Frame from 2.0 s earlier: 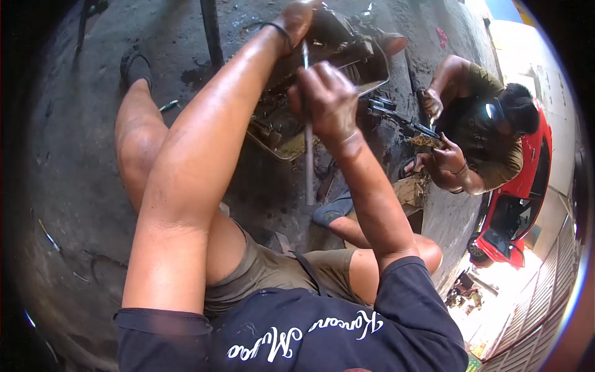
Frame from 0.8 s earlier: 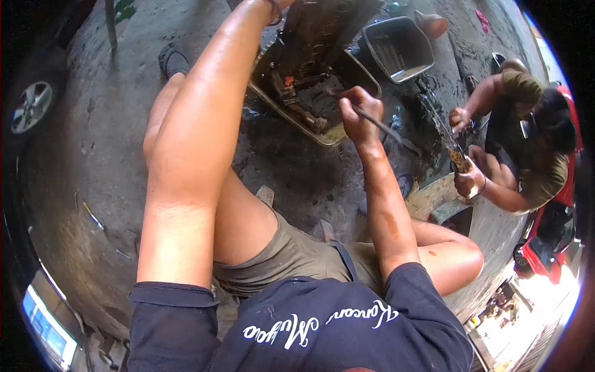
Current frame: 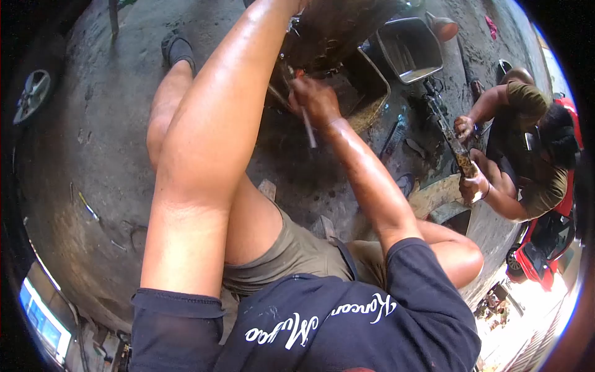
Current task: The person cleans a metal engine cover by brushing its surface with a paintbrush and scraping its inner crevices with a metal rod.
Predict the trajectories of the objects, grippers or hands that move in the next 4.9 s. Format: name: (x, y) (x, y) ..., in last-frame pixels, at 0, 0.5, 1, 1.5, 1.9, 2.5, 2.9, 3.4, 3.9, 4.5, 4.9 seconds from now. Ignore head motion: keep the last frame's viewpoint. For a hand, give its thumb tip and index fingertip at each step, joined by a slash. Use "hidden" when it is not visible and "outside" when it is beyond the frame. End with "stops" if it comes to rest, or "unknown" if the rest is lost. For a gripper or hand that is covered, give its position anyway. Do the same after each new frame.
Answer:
metal engine valve cover: (325, 33) (326, 36) (344, 34) (339, 34) (340, 34) (332, 35) (331, 30) (346, 38) (342, 31) (321, 33) (313, 31)
long thin metal rod: (364, 114) (352, 111) (374, 114) (352, 101) (347, 110) (353, 100) (396, 110) (397, 112) (405, 109) (350, 108) (352, 100)

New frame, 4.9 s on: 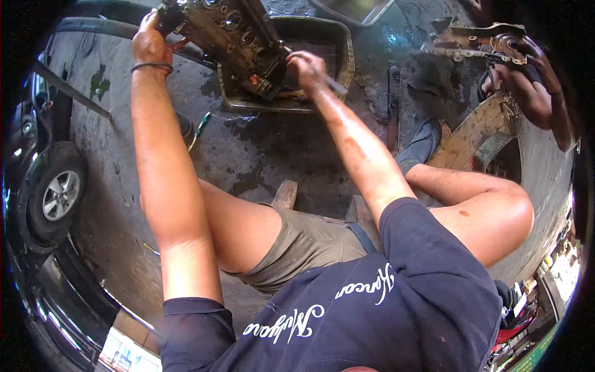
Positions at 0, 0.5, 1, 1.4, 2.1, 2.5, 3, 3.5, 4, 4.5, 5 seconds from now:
metal engine valve cover: (232, 39) (230, 36) (228, 35) (228, 42) (234, 20) (245, 32) (203, 86) (202, 97) (205, 97) (211, 95) (234, 92)
long thin metal rod: (318, 73) (322, 73) (333, 76) (319, 54) (291, 116) (324, 77) (302, 68) (332, 79) (312, 74) (323, 69) (365, 78)
left hand: (151, 16)/(161, 6) (150, 13)/(162, 4) (149, 14)/(160, 6) (148, 13)/(165, 4) outside (213, 11)/(180, 4) (161, 134)/(141, 127) (161, 150)/(140, 136) (165, 145)/(142, 132) (167, 143)/(145, 125) (181, 132)/(167, 94)
right hand: (293, 59)/(286, 60) (298, 62)/(293, 64) (297, 67)/(288, 72) (282, 65)/(274, 74) (269, 96)/(270, 92) (306, 64)/(300, 69) (298, 67)/(302, 61) (303, 70)/(301, 72) (279, 52)/(280, 50) (293, 50)/(294, 52) (349, 57)/(350, 59)

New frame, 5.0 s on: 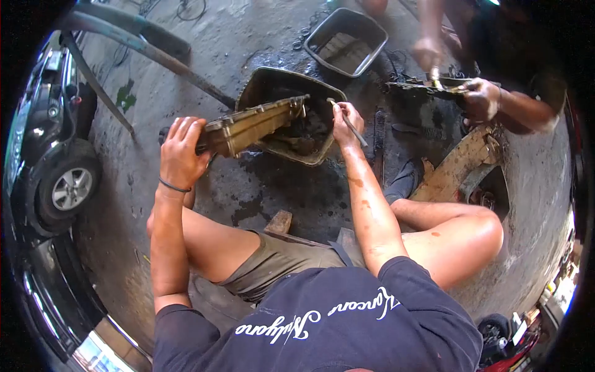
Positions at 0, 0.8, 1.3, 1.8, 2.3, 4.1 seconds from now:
metal engine valve cover: (244, 126) (237, 138) (236, 121) (225, 109) (228, 114) (232, 122)
long thin metal rod: (348, 122) (305, 129) (316, 121) (323, 115) (309, 120) (306, 133)
left hand: (203, 149)/(199, 120) (187, 154)/(173, 121) (199, 129)/(180, 100) (180, 101)/(177, 72) (189, 96)/(185, 67) (190, 98)/(191, 69)
right hand: (334, 104)/(337, 106) (302, 117)/(307, 115) (304, 122)/(306, 120) (299, 115)/(297, 115) (283, 125)/(282, 121) (282, 133)/(281, 130)

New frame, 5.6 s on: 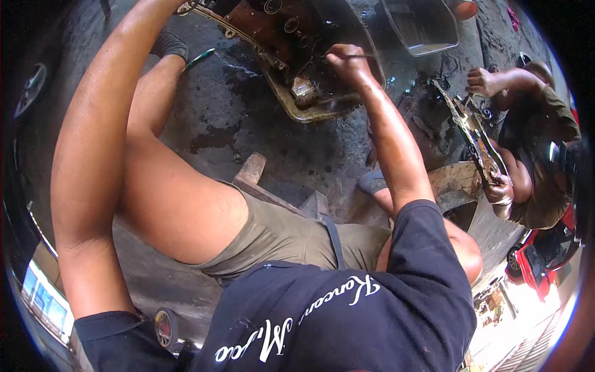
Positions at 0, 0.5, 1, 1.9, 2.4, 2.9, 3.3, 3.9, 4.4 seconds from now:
metal engine valve cover: hidden hidden (268, 25) (273, 12) (271, 18) (270, 16) (269, 13) outside outside
long thin metal rod: hidden hidden (343, 54) (343, 74) (342, 83) (332, 79) (360, 76) (295, 78) (314, 91)

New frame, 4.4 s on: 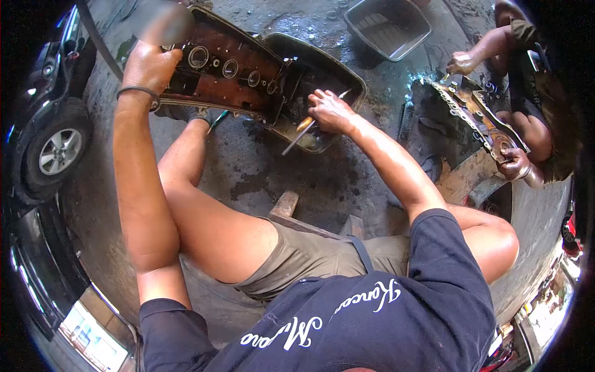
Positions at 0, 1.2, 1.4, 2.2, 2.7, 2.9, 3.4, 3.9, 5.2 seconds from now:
metal engine valve cover: (226, 69) (251, 65) (250, 62) (244, 50) (228, 49) (220, 49) (239, 48) (245, 58) (239, 65)
long thin metal rod: (311, 126) (336, 73) (342, 59) stops
wooden-handled paintbrush: (308, 120) (320, 68) (343, 22) (388, 31) (263, 17) (250, 34) (243, 55) (394, 20) (249, 26)
left hand: (174, 55)/(178, 10) (206, 42)/(211, 3) (212, 41)/(205, 8) (193, 18)/(200, 9) (196, 20)/(201, 9) (197, 27)/(200, 14) (206, 23)/(207, 8) (199, 27)/(201, 14) (201, 28)/(206, 15)
right hand: (317, 118)/(314, 114) (334, 48)/(339, 50) (373, 13)/(376, 18) (378, 27)/(387, 33) (238, 20)/(239, 12) (222, 35)/(228, 23) (231, 77)/(214, 67) (385, 15)/(385, 8) (238, 36)/(232, 23)

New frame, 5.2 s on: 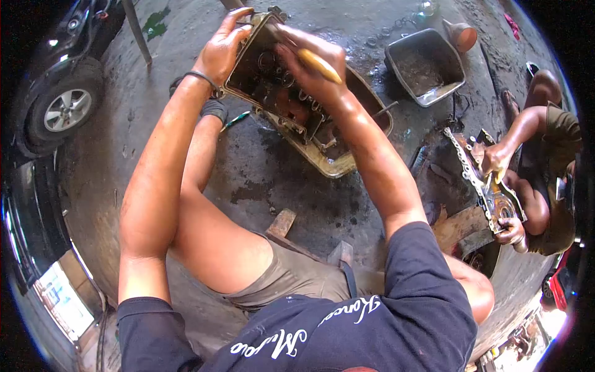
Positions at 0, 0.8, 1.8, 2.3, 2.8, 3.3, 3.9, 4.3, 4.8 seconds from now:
metal engine valve cover: (274, 79) (285, 80) (271, 74) (283, 89) (283, 91) (291, 97) (288, 102) (280, 102) (296, 111)
long thin metal rod: (381, 112) (381, 112) (358, 139) (300, 167) (307, 165) (322, 155) (311, 175) (354, 128) (331, 173)
wooden-handled paintbrush: (307, 56) (415, 81) (456, 148) stops
left hand: (244, 29)/(253, 15) (241, 26)/(247, 12) (237, 30)/(244, 13) (238, 36)/(241, 19) (233, 36)/(238, 19) (239, 52)/(244, 28) (240, 53)/(246, 27) (237, 63)/(242, 36) (249, 69)/(259, 37)
right hand: (284, 51)/(281, 35) (425, 82)/(429, 87) (326, 112)/(320, 103) (262, 128)/(261, 114) (265, 131)/(264, 116) (273, 123)/(269, 113) (270, 129)/(265, 122) (287, 108)/(276, 109) (287, 141)/(282, 132)

